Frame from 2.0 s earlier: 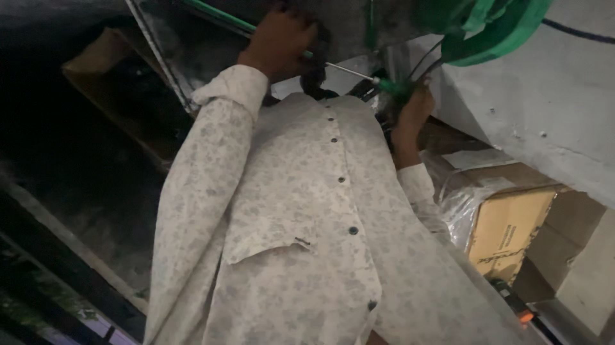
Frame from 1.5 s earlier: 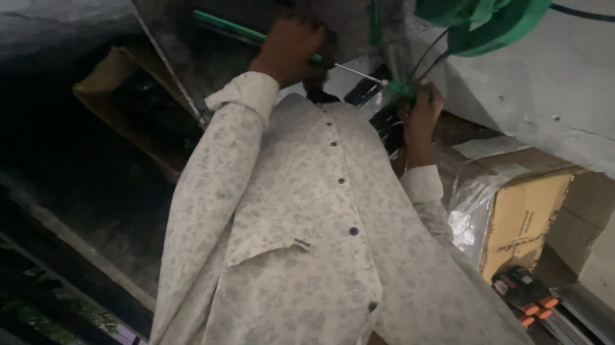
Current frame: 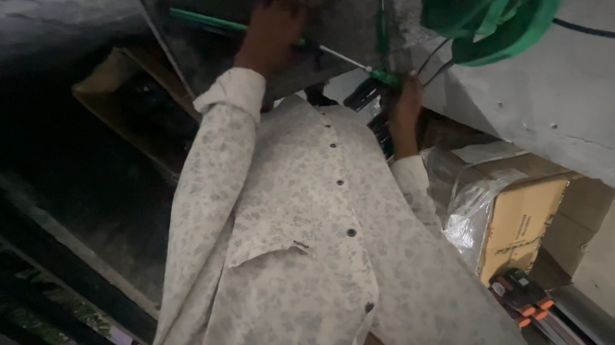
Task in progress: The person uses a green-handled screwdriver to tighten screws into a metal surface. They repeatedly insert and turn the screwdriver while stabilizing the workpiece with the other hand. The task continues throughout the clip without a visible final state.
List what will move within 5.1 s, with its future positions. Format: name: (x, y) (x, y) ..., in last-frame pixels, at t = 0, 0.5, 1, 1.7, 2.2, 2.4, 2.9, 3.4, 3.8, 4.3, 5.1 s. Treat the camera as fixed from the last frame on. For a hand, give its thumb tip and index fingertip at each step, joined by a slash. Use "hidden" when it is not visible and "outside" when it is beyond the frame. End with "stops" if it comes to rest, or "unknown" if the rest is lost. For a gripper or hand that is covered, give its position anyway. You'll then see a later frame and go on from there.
large green-handled screwdriver: (366, 69) (365, 59) (369, 57) (370, 55) (370, 55) (371, 52) (372, 53) (372, 55) (424, 68) hidden hidden
left hand: (291, 39)/(300, 9) (305, 37)/(311, 23) (312, 50)/(317, 33) (314, 48)/(318, 32) (315, 47)/(318, 29) (314, 47)/(318, 29) (316, 46)/(319, 28) (315, 47)/(318, 28) (317, 44)/(319, 31) outside (294, 45)/(296, 6)
right hand: (409, 75)/(398, 78) (408, 63)/(400, 61) (414, 55)/(411, 53) (420, 53)/(410, 52) (412, 54)/(414, 49) (420, 57)/(416, 51) (425, 56)/(418, 53) (417, 51)/(414, 52) (443, 53)/(446, 44) (305, 58)/(313, 22) (307, 55)/(312, 14)

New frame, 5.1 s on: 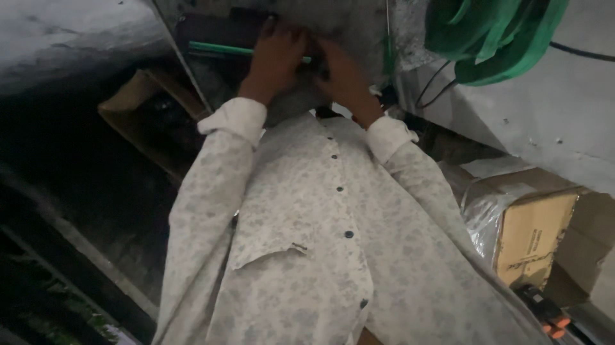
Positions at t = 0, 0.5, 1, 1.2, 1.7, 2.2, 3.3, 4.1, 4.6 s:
large green-handled screwdriver: hidden (416, 64) (366, 56) (366, 58) (382, 69) (369, 76) (366, 84) (359, 89) (362, 89)
black toner cartridge with green roller: (252, 39) (238, 49) (235, 51) (234, 50) (258, 53) (259, 59) (260, 56) (254, 58) (258, 65)
left hand: (306, 67)/(308, 32) (280, 85)/(273, 34) (269, 88)/(256, 38) (272, 87)/(260, 38) (305, 70)/(310, 53) (304, 79)/(311, 61) (303, 79)/(311, 61) (299, 85)/(307, 61) (312, 99)/(313, 67)
right hand: (317, 76)/(322, 39) (464, 68)/(472, 64) (412, 62)/(417, 59) (411, 63)/(418, 59) (417, 66)/(413, 70) (400, 70)/(399, 67) (388, 90)/(387, 85) (380, 94)/(378, 83) (386, 97)/(388, 89)

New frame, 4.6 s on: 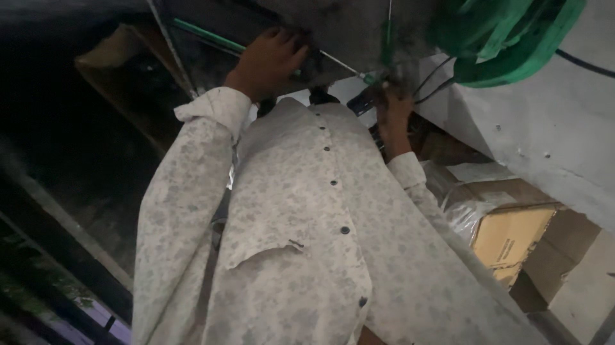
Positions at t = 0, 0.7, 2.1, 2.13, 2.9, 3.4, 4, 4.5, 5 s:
large green-handled screwdriver: (358, 75) (368, 64) (370, 61) (370, 62) (371, 62) (371, 61) (368, 68) stops
right hand: (382, 87)/(386, 78) (407, 62)/(400, 65) (409, 59)/(407, 55) (410, 59)/(409, 55) (412, 62)/(407, 59) (402, 63)/(408, 51) (404, 64)/(397, 61) (398, 69)/(399, 63) (399, 77)/(406, 56)

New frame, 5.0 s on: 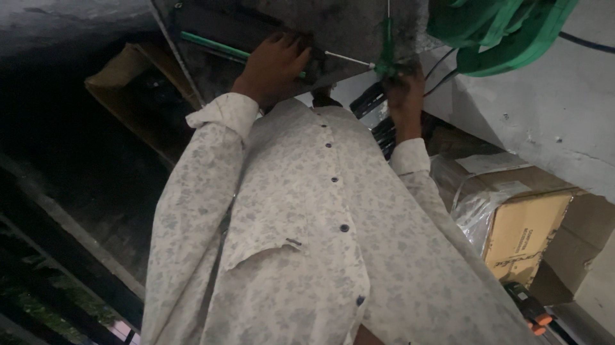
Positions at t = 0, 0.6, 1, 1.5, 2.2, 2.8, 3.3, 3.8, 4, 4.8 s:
large green-handled screwdriver: (370, 65) (375, 56) outside outside outside (377, 73) (376, 69) (377, 68) (378, 68) (399, 76)
black toner cartridge with green roller: (252, 41) (254, 41) (254, 40) (259, 40) (257, 39) (254, 44) (260, 38) (262, 36) (263, 36) (279, 33)
left hand: (306, 82)/(309, 48) (308, 83)/(308, 48) (310, 77)/(313, 46) (315, 83)/(317, 45) (312, 80)/(316, 45) (266, 70)/(243, 17) (272, 73)/(250, 15) (274, 73)/(246, 13) (275, 73)/(250, 14) (337, 75)/(339, 37)
right hand: (402, 73)/(407, 52) (409, 63)/(407, 53) (407, 3)/outside outside outside (423, 80)/(442, 74) (416, 78)/(439, 68) (419, 78)/(443, 68) (422, 80)/(442, 72) (439, 65)/(439, 70)

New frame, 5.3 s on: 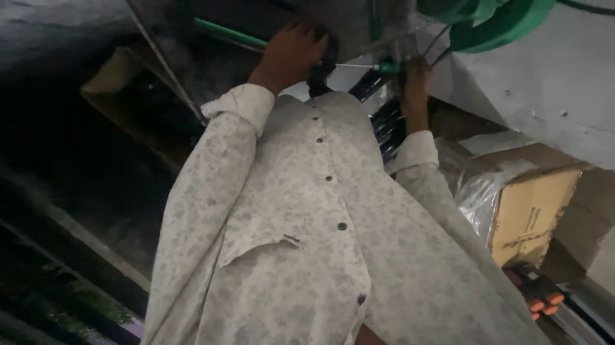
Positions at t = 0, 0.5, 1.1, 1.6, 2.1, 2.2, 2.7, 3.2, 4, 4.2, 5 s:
large green-handled screwdriver: (376, 67) (370, 73) (365, 82) (369, 73) (369, 73) (370, 73) (369, 71) (370, 70) (352, 59) (353, 57) (356, 55)
black toner cartridge with green roller: (267, 34) (264, 33) (263, 33) (260, 33) (262, 30) (261, 29) (261, 29) (261, 26) (236, 34) stops
left hand: (318, 57)/(331, 30) (315, 62)/(328, 31) (316, 60)/(325, 30) (315, 61)/(323, 33) (313, 63)/(323, 28) (315, 63)/(323, 29) (314, 62)/(325, 25) (314, 60)/(326, 23) (294, 48)/(296, 17) (291, 46)/(296, 18) (296, 49)/(299, 13)
right hand: (410, 54)/(410, 55) (403, 64)/(398, 67) (386, 85)/(387, 87) (379, 80)/(377, 70) (392, 75)/(398, 64) (394, 72)/(398, 67) (401, 67)/(398, 69) (406, 64)/(404, 61) (389, 45)/(385, 43) (385, 50)/(390, 38) (395, 42)/(399, 33)

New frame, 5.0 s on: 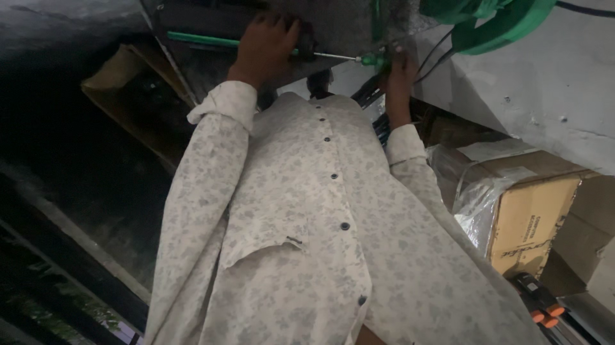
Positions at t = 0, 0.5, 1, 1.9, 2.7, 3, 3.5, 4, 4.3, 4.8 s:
large green-handled screwdriver: (357, 58) (359, 58) (359, 57) (359, 60) (360, 57) (361, 56) (381, 36) outside outside outside
left hand: (299, 48)/(303, 12) (296, 43)/(301, 12) (297, 49)/(302, 14) (297, 49)/(301, 16) (300, 53)/(300, 18) (300, 52)/(302, 16) (299, 48)/(302, 18) (309, 54)/(311, 18) (311, 41)/(317, 13) (310, 44)/(317, 16)
right hand: (397, 47)/(400, 38) (386, 56)/(392, 43) (389, 52)/(394, 44) (394, 47)/(392, 42) (392, 45)/(393, 40) (396, 46)/(394, 39) (423, 34)/(418, 29) outside outside outside

